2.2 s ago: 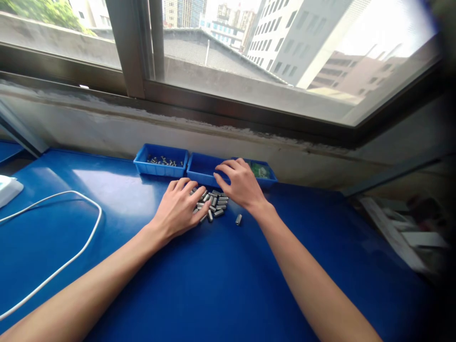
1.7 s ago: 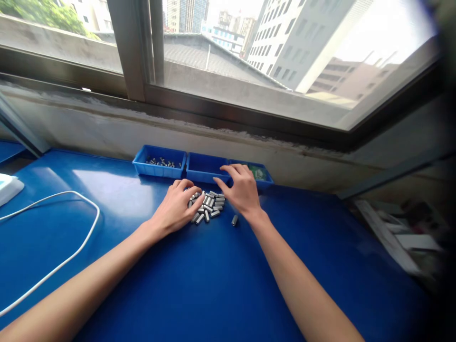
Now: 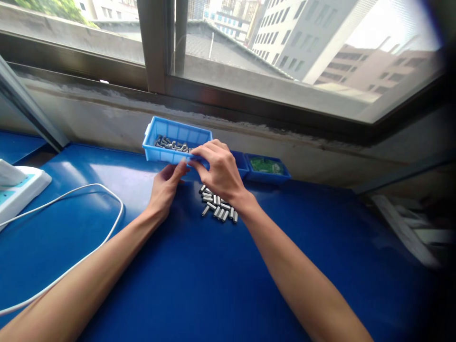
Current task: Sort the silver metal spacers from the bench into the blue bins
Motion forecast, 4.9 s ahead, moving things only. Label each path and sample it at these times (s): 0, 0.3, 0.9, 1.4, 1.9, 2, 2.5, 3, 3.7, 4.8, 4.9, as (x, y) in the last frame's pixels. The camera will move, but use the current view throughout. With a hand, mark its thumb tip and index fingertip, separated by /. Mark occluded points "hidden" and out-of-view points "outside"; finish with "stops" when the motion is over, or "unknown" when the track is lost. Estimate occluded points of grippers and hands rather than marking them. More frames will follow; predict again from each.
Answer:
blue plastic bin: (177, 143) (201, 167) (213, 170) (210, 167) (208, 163) (189, 159) (171, 149) (177, 156) stops
blue plastic bin: (267, 168) (267, 168) (267, 168) (267, 168) (267, 168) (267, 168) (267, 168) (267, 168) (273, 174) (303, 179) (307, 177)
left hand: (184, 160)/(189, 167) (218, 183)/(214, 169) (230, 195)/(215, 166) unknown
right hand: (191, 160)/(188, 159) (221, 191)/(219, 185) (243, 181)/(233, 177) (233, 185)/(222, 180) (229, 186)/(224, 178) (220, 190)/(215, 179) (189, 167)/(187, 162) (208, 167)/(201, 161) (269, 185)/(277, 179) (288, 194)/(285, 142) (294, 190)/(294, 139)

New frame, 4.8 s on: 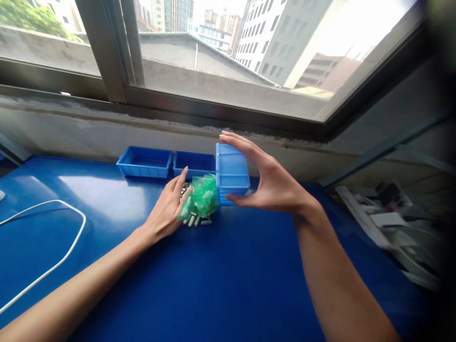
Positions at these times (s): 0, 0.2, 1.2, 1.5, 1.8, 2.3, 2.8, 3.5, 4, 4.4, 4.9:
blue plastic bin: (232, 174) (239, 172) (256, 169) (241, 171) (234, 169) stops
small green bag of parts: hidden (181, 254) (181, 254) (181, 254) (181, 254) (181, 254) (181, 254) (172, 233) stops
left hand: (189, 191)/(186, 167) (178, 181)/(180, 162) (228, 207)/(224, 200) (223, 204)/(224, 199) (220, 202)/(221, 197) (196, 182)/(194, 168) (196, 199)/(200, 179) (192, 219)/(205, 201) (181, 201)/(191, 191) stops
right hand: (223, 188)/(222, 142) (231, 185)/(233, 139) (265, 169)/(276, 142) (250, 181)/(257, 157) (246, 180)/(254, 161) (237, 179)/(239, 171) (228, 190)/(232, 184) (206, 187)/(207, 182) (212, 190)/(210, 182) (187, 250)/(189, 224) (195, 250)/(187, 230)

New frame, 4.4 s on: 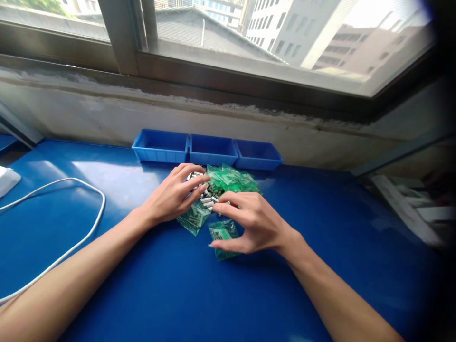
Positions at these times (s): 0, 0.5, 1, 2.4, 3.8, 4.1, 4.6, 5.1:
small green bag of parts: (224, 238) (224, 235) (218, 217) (254, 156) hidden hidden hidden hidden
small green bag of parts: (194, 219) (194, 219) (194, 219) (194, 219) (257, 152) (252, 153) (252, 153) hidden
small green bag of parts: hidden hidden hidden hidden hidden hidden (242, 181) (245, 162)
left hand: (204, 187)/(212, 179) (204, 186)/(211, 178) (200, 183)/(210, 177) (213, 204)/(205, 205) (224, 182)/(229, 174) (220, 188)/(233, 173) (220, 185)/(230, 175) (224, 191)/(234, 176)
right hand: (214, 240)/(214, 213) (221, 241)/(211, 218) (219, 218)/(230, 212) (263, 151)/(267, 154) (264, 155)/(267, 154) (264, 164)/(261, 166) (241, 182)/(235, 169) (255, 165)/(258, 161)

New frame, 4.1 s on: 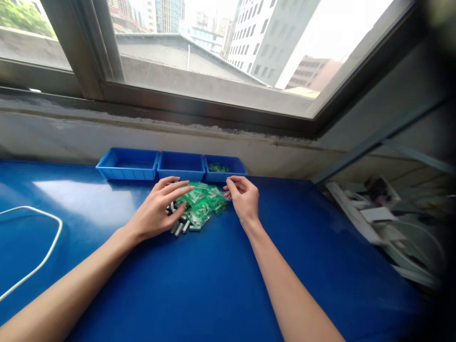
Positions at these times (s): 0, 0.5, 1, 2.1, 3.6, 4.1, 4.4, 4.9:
small green bag of parts: hidden (207, 196) (207, 178) (216, 169) hidden hidden hidden hidden
small green bag of parts: hidden hidden hidden hidden hidden (216, 197) (219, 180) (227, 165)
left hand: (184, 204)/(195, 189) (184, 201)/(193, 191) (187, 207)/(195, 192) (186, 202)/(193, 199) (186, 211)/(202, 199) (186, 207)/(197, 198) (188, 207)/(201, 194) (190, 209)/(200, 196)
right hand: (225, 179)/(226, 180) (206, 196)/(200, 185) (214, 181)/(219, 176) (222, 172)/(223, 166) (229, 170)/(230, 172) (216, 195)/(211, 189) (224, 177)/(228, 179) (230, 170)/(231, 166)

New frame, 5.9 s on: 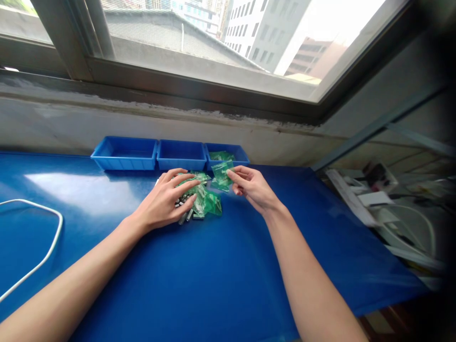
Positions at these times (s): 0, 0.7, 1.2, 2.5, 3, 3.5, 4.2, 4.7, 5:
small green bag of parts: (222, 175) (241, 149) hidden (240, 154) (229, 154) hidden hidden hidden hidden
small green bag of parts: (212, 203) (212, 203) (212, 203) (212, 203) (212, 203) (223, 199) (233, 156) (229, 155) hidden
right hand: (226, 173)/(228, 176) (246, 151)/(249, 151) (241, 158)/(243, 147) (241, 159)/(240, 158) (215, 187)/(216, 182) (216, 201)/(211, 184) (234, 160)/(243, 154) (239, 161)/(241, 153) (229, 176)/(227, 173)

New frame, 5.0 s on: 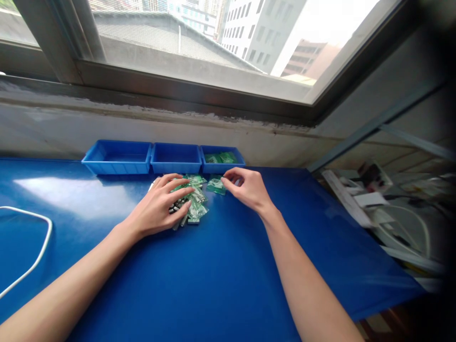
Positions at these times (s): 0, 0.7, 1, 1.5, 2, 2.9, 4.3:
small green bag of parts: (217, 185) (215, 177) (214, 174) (218, 158) hidden hidden hidden
small green bag of parts: hidden (195, 180) (195, 180) (195, 180) (195, 183) (230, 153) (222, 158)
small green bag of parts: hidden hidden hidden (196, 196) (196, 196) (196, 196) (206, 175)
left hand: (189, 204)/(196, 192) (189, 203)/(197, 192) (190, 203)/(196, 191) (190, 203)/(196, 192) (190, 203)/(196, 191) (190, 202)/(197, 192) (183, 194)/(194, 181)
right hand: (224, 179)/(223, 177) (218, 180)/(220, 175) (219, 180)/(222, 171) (223, 165)/(229, 153) (206, 183)/(197, 178) (233, 156)/(234, 155) (206, 178)/(207, 175)

